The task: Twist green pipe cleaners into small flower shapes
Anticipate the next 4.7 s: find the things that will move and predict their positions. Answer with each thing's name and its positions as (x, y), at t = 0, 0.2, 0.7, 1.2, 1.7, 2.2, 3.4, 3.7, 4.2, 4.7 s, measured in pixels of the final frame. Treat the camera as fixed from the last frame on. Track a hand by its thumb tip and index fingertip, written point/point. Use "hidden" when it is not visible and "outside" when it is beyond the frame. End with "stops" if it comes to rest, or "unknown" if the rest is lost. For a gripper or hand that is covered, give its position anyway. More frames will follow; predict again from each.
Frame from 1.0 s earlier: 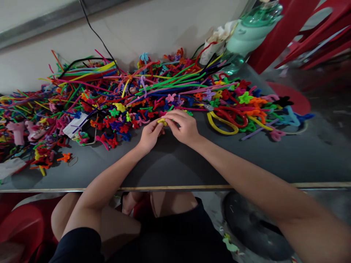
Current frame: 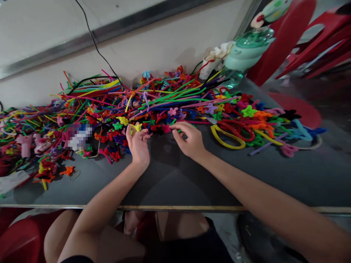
small yellow pipe cleaner flower: (138, 127) (138, 130) (141, 132) (143, 134) (146, 137) stops
green pipe cleaner: (178, 94) (178, 94) (157, 100) (267, 53) (174, 146) (192, 120) (179, 142) (189, 143) (173, 140) (170, 132)
right hand: (173, 130)/(168, 129) (174, 125)/(171, 124) (157, 105)/(159, 101) (189, 80)/(195, 83) (184, 139)/(177, 137) (199, 124)/(190, 122) (187, 139)/(190, 144) (202, 135)/(205, 139) (179, 135)/(177, 137) (174, 128)/(170, 130)

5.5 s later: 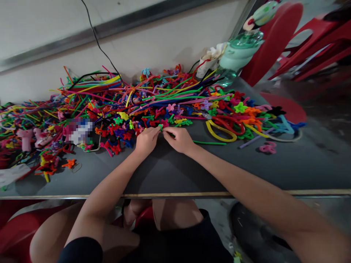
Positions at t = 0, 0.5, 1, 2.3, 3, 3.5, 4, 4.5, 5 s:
green pipe cleaner: (171, 134) (170, 127) (167, 136) (170, 139) (168, 140) (173, 136) (173, 135) (171, 140) (173, 136)
left hand: (158, 132)/(162, 127) (162, 134)/(164, 127) (158, 134)/(165, 130) (161, 137)/(167, 134) (161, 139)/(168, 135) (162, 138)/(159, 140) (164, 131)/(164, 140) (163, 133)/(158, 143) (162, 138)/(159, 143)
right hand: (163, 133)/(159, 133) (167, 128)/(168, 131) (167, 137)/(168, 140) (167, 138)/(167, 143) (168, 142)/(167, 144) (164, 143)/(164, 142) (167, 136)/(166, 138) (165, 139)/(166, 141) (164, 140)/(164, 143)

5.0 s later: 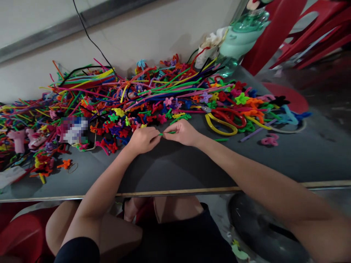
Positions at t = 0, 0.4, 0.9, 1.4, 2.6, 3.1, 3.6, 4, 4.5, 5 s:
green pipe cleaner: (171, 132) (171, 129) (166, 139) (169, 131) (165, 130) (162, 122) (161, 123) (170, 127) (163, 132) (160, 127)
left hand: (159, 134)/(156, 140) (160, 128)/(161, 130) (158, 132)/(152, 141) (161, 126)/(159, 129) (154, 121)/(153, 133) (155, 123)/(155, 133) (154, 121)/(155, 128) (157, 123)/(158, 130) (154, 121)/(156, 124) (151, 121)/(154, 121)
right hand: (161, 136)/(161, 140) (162, 131)/(162, 135) (161, 134)/(164, 139) (162, 130)/(172, 137) (159, 130)/(157, 129) (166, 121)/(164, 119) (165, 124)/(162, 124) (160, 136)/(180, 97) (163, 125)/(162, 119) (165, 128)/(164, 129)

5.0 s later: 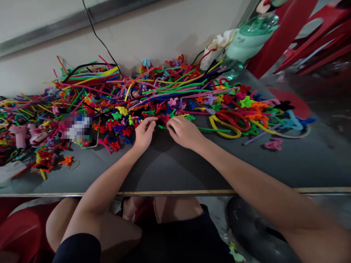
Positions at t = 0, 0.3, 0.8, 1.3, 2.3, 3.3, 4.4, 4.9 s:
left hand: (155, 121)/(158, 120) (160, 125)/(160, 115) (166, 130)/(167, 127) (163, 126)/(162, 123) (160, 124)/(159, 121) (165, 127)/(161, 128) (166, 130)/(164, 123) (162, 126)/(163, 126)
right hand: (169, 128)/(167, 129) (171, 124)/(169, 124) (172, 122)/(168, 121) (172, 124)/(165, 122) (174, 120)/(167, 119) (165, 129)/(160, 126) stops

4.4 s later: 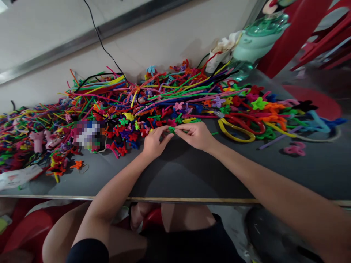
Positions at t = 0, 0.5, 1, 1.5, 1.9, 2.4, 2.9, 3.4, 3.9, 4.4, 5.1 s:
green pipe cleaner: (173, 129) (170, 130) (170, 129) (171, 128) (173, 129) (177, 133) (179, 133) (178, 133) (181, 132) (181, 132) (175, 135)
left hand: (172, 134)/(170, 127) (168, 130)/(169, 130) (165, 129)/(166, 131) (163, 129)/(165, 126) (169, 136)/(172, 135) (168, 141)/(173, 137) (157, 130)/(159, 128) (159, 133)/(160, 131) (160, 133)/(162, 130) (159, 133)/(160, 131) (157, 131)/(159, 129)
right hand: (174, 130)/(171, 132) (172, 131)/(168, 131) (172, 131)/(167, 131) (173, 126)/(171, 129) (174, 128)/(174, 132) (172, 134)/(168, 134) (181, 133)/(180, 137) (179, 134)/(179, 137) (179, 132)/(178, 135) (180, 132)/(179, 135) (171, 134)/(170, 137)

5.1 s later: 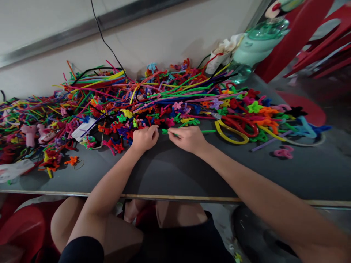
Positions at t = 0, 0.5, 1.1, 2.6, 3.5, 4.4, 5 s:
left hand: (156, 129)/(157, 127) (157, 130)/(158, 129) (162, 134)/(164, 130) (165, 136)/(165, 142) (169, 136)/(167, 134) (167, 131)/(166, 137) (162, 126)/(164, 130)
right hand: (169, 133)/(167, 136) (175, 137)/(175, 138) (172, 135)/(170, 136) (168, 135)/(168, 134) (173, 133)/(169, 133) (171, 135)/(170, 137) (167, 139)/(164, 138)

